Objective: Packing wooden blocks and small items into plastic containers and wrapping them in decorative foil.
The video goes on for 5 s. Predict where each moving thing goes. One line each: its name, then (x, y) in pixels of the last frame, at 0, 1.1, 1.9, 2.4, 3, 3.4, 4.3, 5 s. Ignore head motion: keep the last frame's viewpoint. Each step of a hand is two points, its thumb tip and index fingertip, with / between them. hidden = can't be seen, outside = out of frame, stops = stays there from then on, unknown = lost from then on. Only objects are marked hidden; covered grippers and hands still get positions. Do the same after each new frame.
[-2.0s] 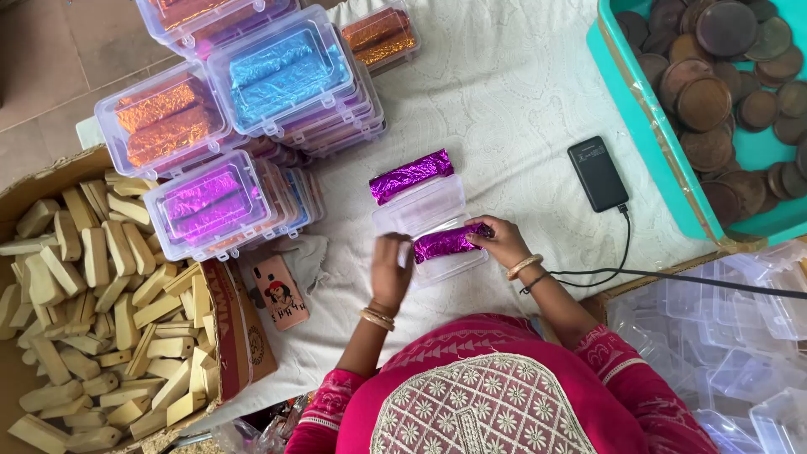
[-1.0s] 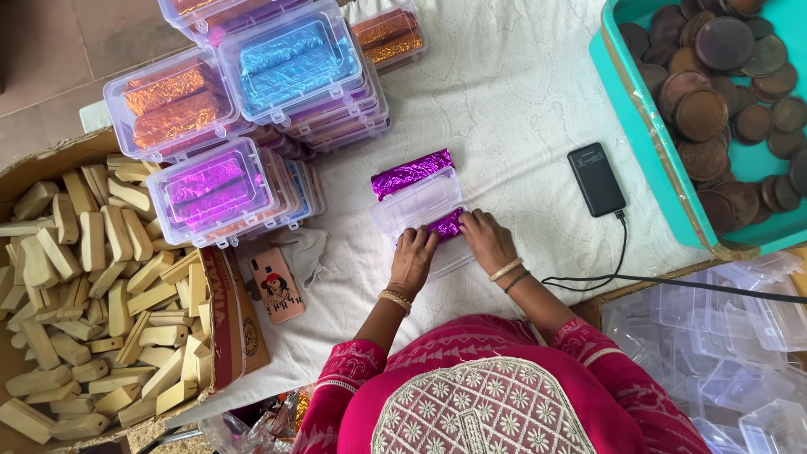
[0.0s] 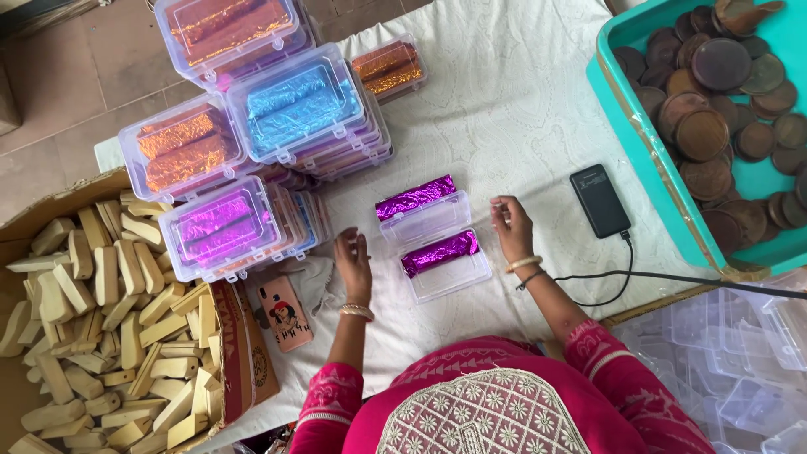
purple foil-wrapped block: (415, 197) (417, 188) (424, 208) (454, 273) stops
left hand: (359, 235)/(355, 232) (397, 208)/(393, 189) (404, 228)/(394, 204) (440, 297)/(428, 269) (447, 295)/(430, 267) (445, 301)/(429, 265) (411, 290)/(427, 270) (434, 296)/(428, 276)
right hand: (493, 208)/(492, 201) (444, 180)/(435, 172) (452, 195)/(451, 192) (476, 261)/(476, 251) (483, 267)/(464, 248) stops

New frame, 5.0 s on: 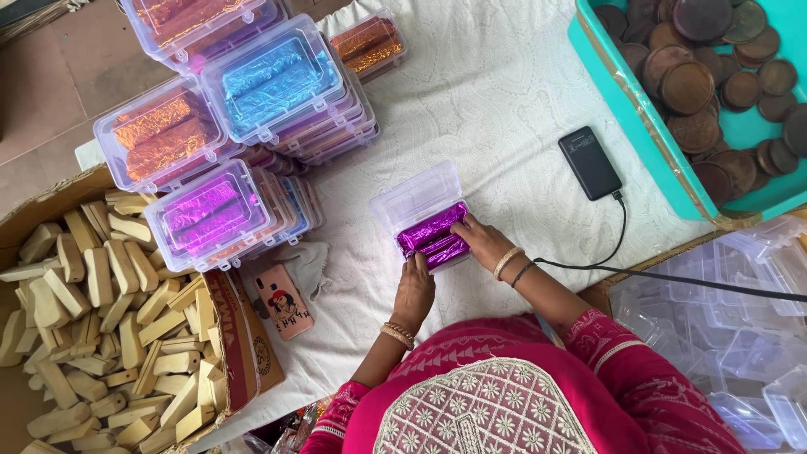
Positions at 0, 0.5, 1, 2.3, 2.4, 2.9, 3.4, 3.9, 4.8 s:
purple foil-wrapped block: (431, 227) (431, 227) (431, 227) (431, 227) (431, 227) (431, 227) (431, 227) (431, 208) (413, 198)
purple foil-wrapped block: (441, 250) (442, 248) (441, 248) (447, 248) (446, 249) (446, 249) (446, 249) (438, 225) (421, 217)
clear plastic hinged container: (435, 236) (435, 236) (435, 236) (441, 234) (441, 234) (443, 239) (439, 235) (435, 215) (418, 208)
left hand: (428, 275)/(420, 256) (416, 270)/(417, 250) (410, 272)/(419, 251) (427, 271)/(418, 249) (422, 265)/(415, 246) (413, 245)/(404, 226) (411, 277)/(434, 263) (418, 262)/(421, 241) (408, 241)/(417, 201)
right hand: (471, 241)/(455, 226) (476, 238)/(458, 220) (478, 233)/(458, 218) (486, 229)/(479, 218) (484, 231)/(483, 219) (484, 241)/(483, 235) (475, 242)/(479, 229) (476, 231)/(480, 215) (482, 229)/(484, 227)

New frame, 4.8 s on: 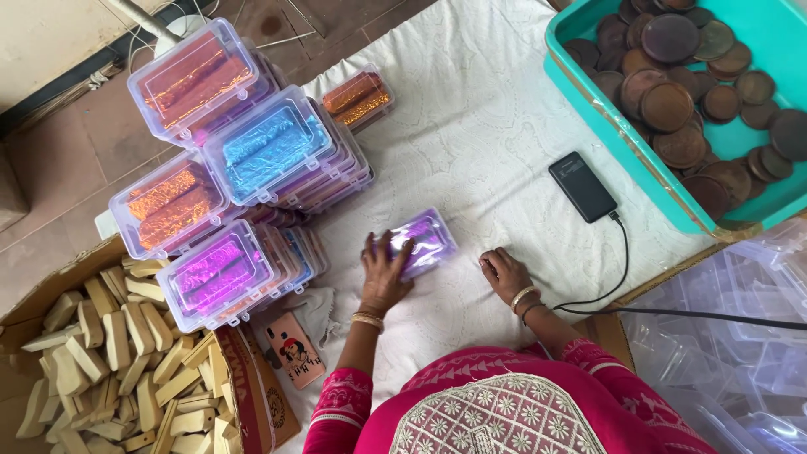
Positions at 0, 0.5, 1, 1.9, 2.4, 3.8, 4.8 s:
purple foil-wrapped block: (414, 236) (358, 218) (342, 221) stops
purple foil-wrapped block: (422, 253) (368, 234) (353, 236) stops
clear plastic hinged container: (419, 245) (362, 226) (347, 228) stops
left hand: (411, 278)/(416, 239) (367, 259)/(358, 219) (435, 325)/(419, 294) (425, 347)/(412, 314) (429, 344)/(415, 312) (379, 445)/(368, 420) (315, 408)/(311, 410)
right hand: (482, 262)/(484, 259) (482, 262)/(484, 260) (487, 258)/(488, 257) (603, 355)/(603, 354) outside unknown

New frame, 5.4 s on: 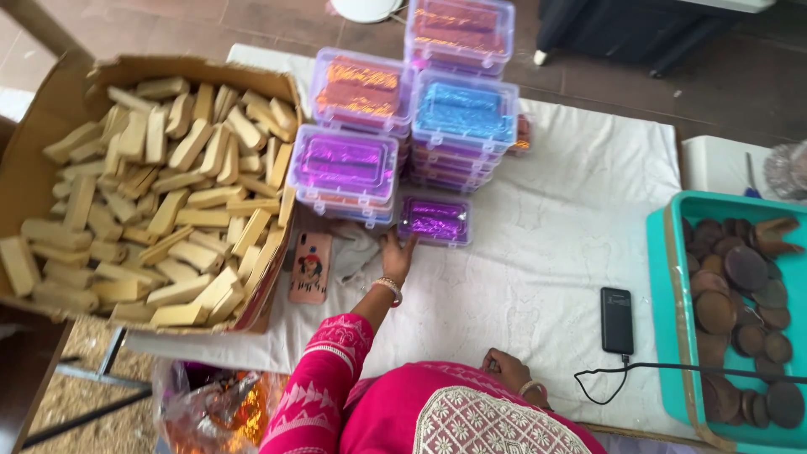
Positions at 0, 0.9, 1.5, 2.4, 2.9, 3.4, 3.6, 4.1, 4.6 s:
purple foil-wrapped block: (436, 212) (437, 227) (410, 234) (338, 138) stops
purple foil-wrapped block: (435, 227) (441, 243) (406, 256) (334, 159) stops
clear plastic hinged container: (435, 219) (440, 237) (407, 244) (337, 149) stops
left hand: (416, 234)/(395, 222) (411, 251)/(403, 237) (354, 265)/(359, 241) (289, 157)/(281, 144) (259, 218)/(263, 217) (355, 187)/(348, 157) (364, 195)/(366, 161) stops

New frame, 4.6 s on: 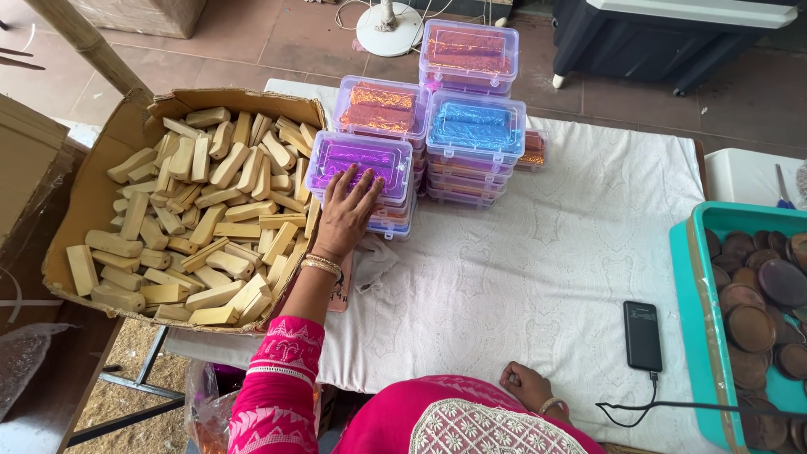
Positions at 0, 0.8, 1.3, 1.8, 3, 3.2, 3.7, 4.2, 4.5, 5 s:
pale wooden block: hidden hidden hidden hidden hidden hidden hidden (245, 170) (244, 237) hidden
left hand: (378, 203)/(381, 176) (386, 212)/(383, 176) (394, 206)/(387, 176) (384, 208)/(384, 177) (310, 208)/(306, 199) (256, 214)/(253, 213) (266, 201)/(247, 182) (263, 196)/(250, 171) (233, 255)/(234, 246) (275, 196)/(258, 186)

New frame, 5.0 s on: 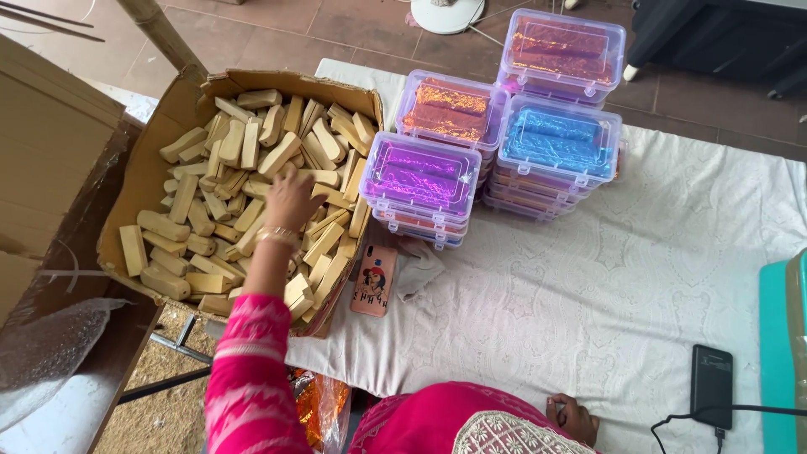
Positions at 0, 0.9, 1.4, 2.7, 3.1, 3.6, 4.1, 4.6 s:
white wiping cloth: (419, 269) (419, 269) (419, 269) (453, 298) (501, 374) (531, 372) (545, 382) (524, 364)
pale wooden block: hidden hidden hidden (291, 270) (291, 270) (293, 262) (327, 283) (507, 364)
left hand: (329, 199)/(311, 187) (342, 201)/(335, 189) (295, 250)/(288, 243) (462, 324)/(463, 312) (495, 367)/(498, 365) (289, 271)/(275, 259) (322, 292)/(318, 281) (505, 369)/(512, 362)
right hand: (548, 401)/(555, 402) (552, 400)/(558, 401) (547, 400)/(553, 400) (545, 394)/(549, 389) (520, 380)/(508, 360) (561, 372)/(543, 363) (575, 375)/(555, 370) (514, 390)/(519, 346)

